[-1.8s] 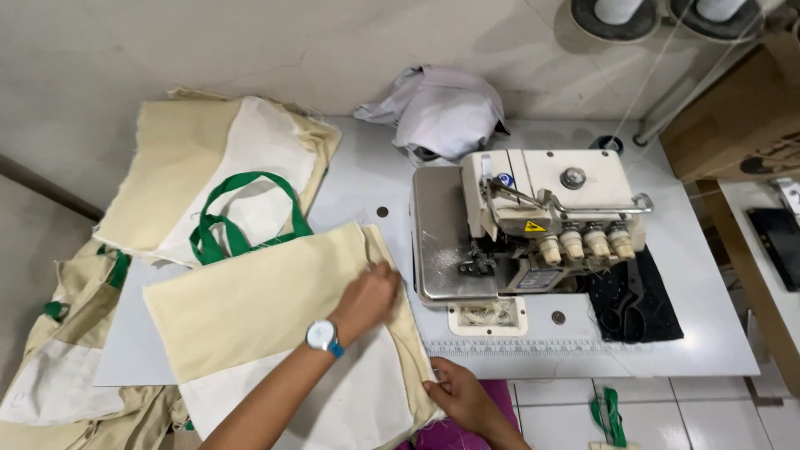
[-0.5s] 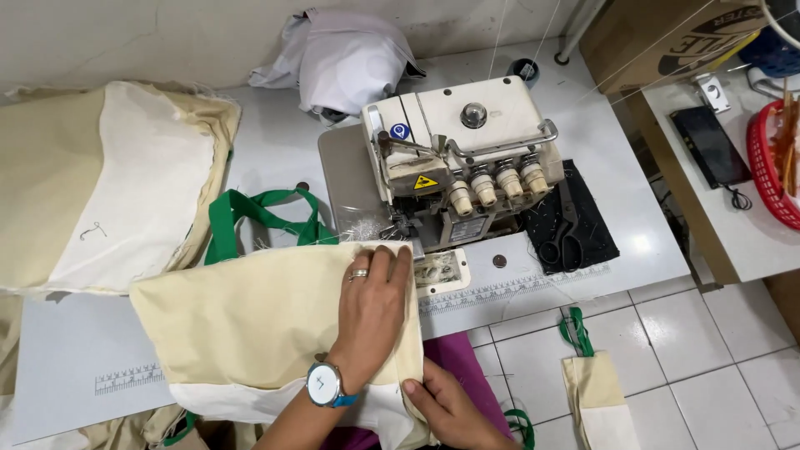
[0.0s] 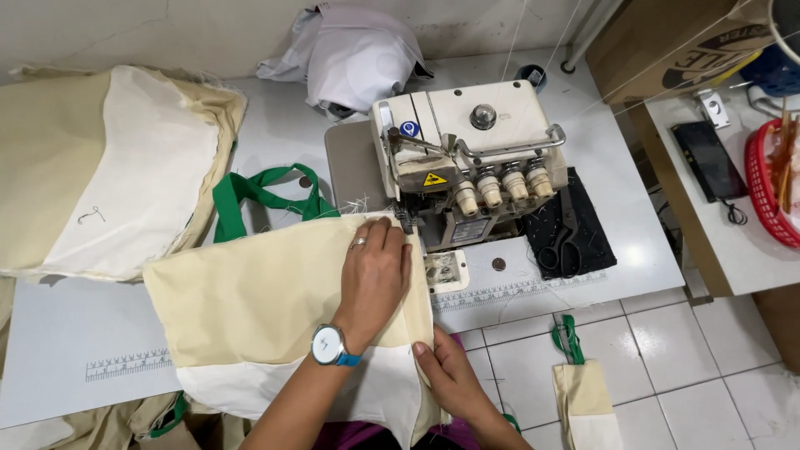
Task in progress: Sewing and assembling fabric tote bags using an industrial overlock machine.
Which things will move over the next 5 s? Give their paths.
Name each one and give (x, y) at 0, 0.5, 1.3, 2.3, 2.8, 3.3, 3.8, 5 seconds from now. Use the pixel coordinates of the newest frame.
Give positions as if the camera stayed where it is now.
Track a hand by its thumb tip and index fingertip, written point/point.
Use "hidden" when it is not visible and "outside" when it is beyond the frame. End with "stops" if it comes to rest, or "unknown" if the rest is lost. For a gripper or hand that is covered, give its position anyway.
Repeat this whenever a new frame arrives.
large cream and white tote bag with green handles: (298, 340) (298, 331) (292, 302) (246, 272) (246, 241) (290, 243) (290, 234) (289, 235)
left hand: (403, 245)/(401, 243) (388, 249)/(395, 223) (345, 202)/(349, 175) (120, 304)/(92, 321) (123, 249)/(93, 260) (411, 333)/(402, 285) (390, 306)/(414, 282) (416, 317)/(426, 275)
right hand: (416, 345)/(402, 330) (416, 333)/(408, 319) (414, 305)/(404, 293) (415, 324)/(403, 333) (416, 296)/(403, 304) (420, 290)/(412, 298) (423, 292)/(421, 305) (355, 348)/(358, 306)

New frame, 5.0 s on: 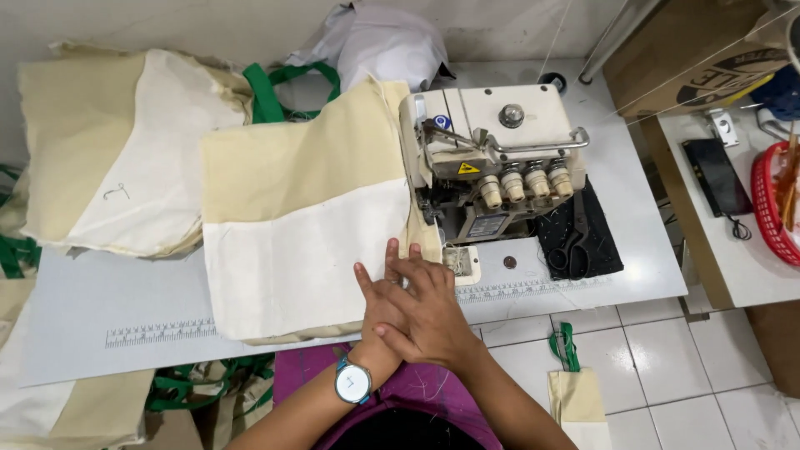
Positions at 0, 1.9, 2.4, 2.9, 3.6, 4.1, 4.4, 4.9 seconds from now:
large cream and white tote bag with green handles: (312, 215) (334, 211) (342, 219) (329, 213) (329, 209) (324, 210) (323, 207) (324, 201)
small narrow cream and white bag with green handles: (579, 416) (579, 416) (603, 431) outside hidden hidden hidden hidden
left hand: (427, 304)/(439, 263) (408, 284)/(427, 268) (414, 284)/(428, 272) (400, 286)/(421, 274) (424, 279)/(430, 271) (416, 282)/(424, 270) (416, 282)/(424, 272) (420, 277)/(435, 264)
right hand: (372, 324)/(376, 286) (436, 441)/(434, 432) unknown

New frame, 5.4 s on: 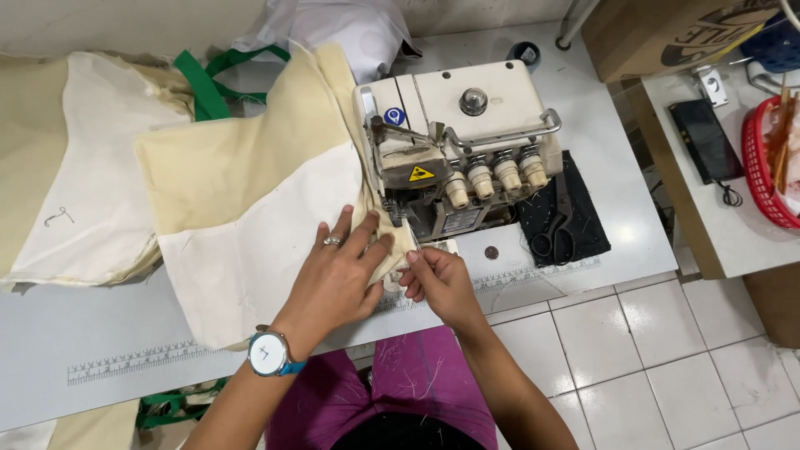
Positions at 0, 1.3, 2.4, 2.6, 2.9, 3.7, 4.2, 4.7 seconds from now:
large cream and white tote bag with green handles: (269, 200) (229, 212) (229, 252) (241, 322) (281, 353) (299, 351) (294, 348) (305, 325)
left hand: (377, 278)/(389, 241) (364, 220)/(346, 177) (340, 226)/(340, 222) (349, 238)/(352, 234) (369, 241)/(365, 238) (373, 232)/(376, 216) (392, 290)/(388, 278) (372, 256)/(375, 237)
right hand: (410, 253)/(402, 271) (364, 302)/(359, 289) (319, 328)/(299, 318) (347, 356)/(332, 349) (402, 352)/(383, 335) (430, 323)/(401, 324) (415, 334)/(400, 329) (423, 295)/(404, 299)

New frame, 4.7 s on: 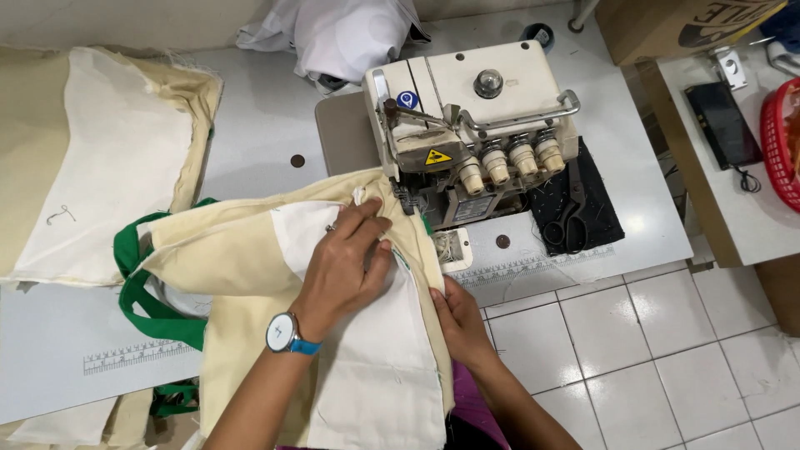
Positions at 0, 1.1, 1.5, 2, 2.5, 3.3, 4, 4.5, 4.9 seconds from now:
large cream and white tote bag with green handles: (319, 312) (315, 282) (306, 258) (298, 245) (300, 243) (303, 256) stops
large black scissors: (574, 206) (574, 206) (574, 206) (574, 206) (574, 206) (581, 201) (504, 361) (464, 330) (570, 318)
left hand: (387, 243)/(389, 224) (390, 228)/(391, 229) (378, 183)/(376, 190) (381, 166)/(378, 153) (422, 269)/(413, 241) (389, 255)/(401, 265) (404, 259)/(396, 281) (400, 265)/(398, 282) (491, 359)/(485, 363)
right hand: (436, 283)/(417, 287) (427, 269)/(416, 276) (419, 248)/(410, 246) (416, 272)/(407, 261) (420, 283)/(412, 266) (567, 235)/(579, 237) (569, 422)/(537, 428) (507, 381)/(491, 388) (574, 393)/(564, 380)

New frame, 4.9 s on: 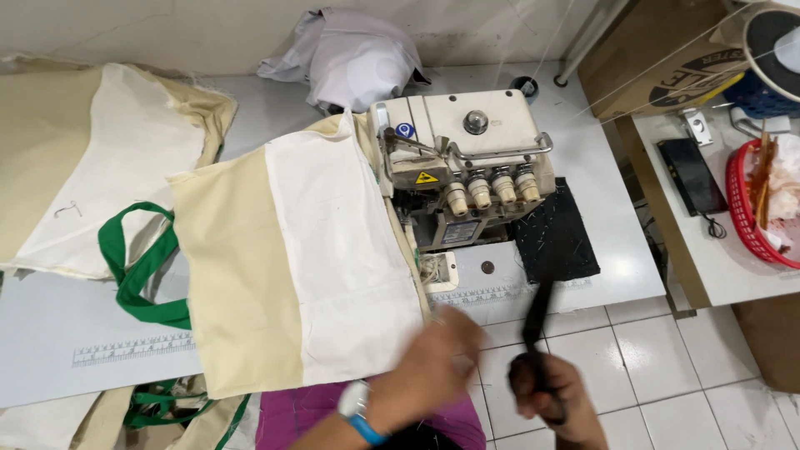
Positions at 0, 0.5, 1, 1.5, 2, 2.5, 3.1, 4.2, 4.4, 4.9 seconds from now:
large cream and white tote bag with green handles: (294, 256) (294, 256) (294, 256) (294, 256) (294, 256) (294, 256) (294, 256) (295, 257) (300, 258) (259, 255)
large black scissors: (534, 331) (599, 337) (625, 346) (615, 362) (610, 362) (520, 357) (558, 309) (556, 229) (541, 235) (541, 239)
left hand: (459, 365)/(453, 367) (329, 223)/(310, 189) (483, 417)/(536, 370) (409, 291)/(409, 280) (403, 377)/(422, 393) (315, 350)/(303, 339) outside (217, 359)/(199, 343) (222, 349)/(194, 340) (104, 300)/(95, 319)
right hand: (535, 401)/(529, 393) (567, 408)/(555, 396) (579, 417)/(566, 398) (556, 429)/(546, 410) (548, 432)/(543, 417) (491, 433)/(492, 419) (527, 354)/(524, 353) (537, 245)/(549, 265) (520, 253)/(539, 256) (396, 301)/(388, 284)

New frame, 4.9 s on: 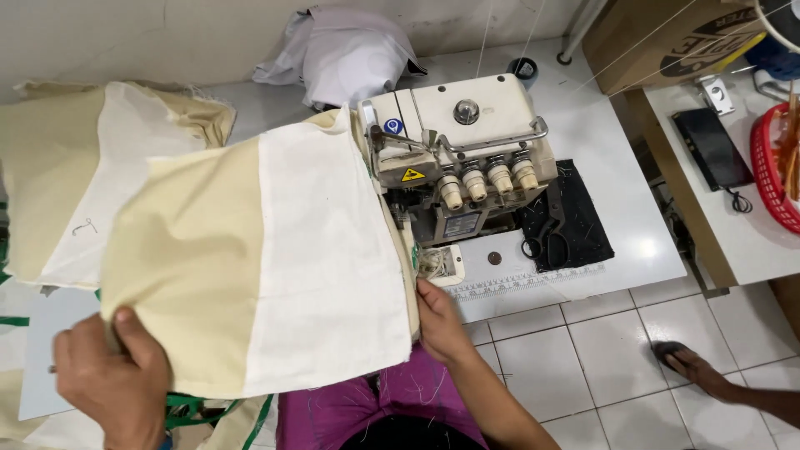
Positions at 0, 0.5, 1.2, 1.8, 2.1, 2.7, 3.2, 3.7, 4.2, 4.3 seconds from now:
large cream and white tote bag with green handles: (265, 260) (288, 251) (284, 233) (271, 225) (267, 221) (256, 192) (235, 238) (244, 268) (288, 349) (292, 351)
left hand: (119, 313)/(112, 332) (406, 359)/(430, 322) (384, 308)/(403, 305) (391, 301)/(398, 287) (385, 287)/(393, 275) (367, 223)/(373, 215) (361, 214)/(358, 183) (333, 218)/(356, 197) (356, 248)/(367, 239) (359, 249)/(370, 241)
right hand: (403, 298)/(394, 281) (410, 315)/(404, 312) (410, 302)/(404, 312) (407, 279)/(404, 291) (407, 269)/(402, 284) (416, 288)/(412, 294) (371, 305)/(366, 296) (341, 299)/(326, 288) (388, 343)/(373, 330) (396, 342)/(380, 331)

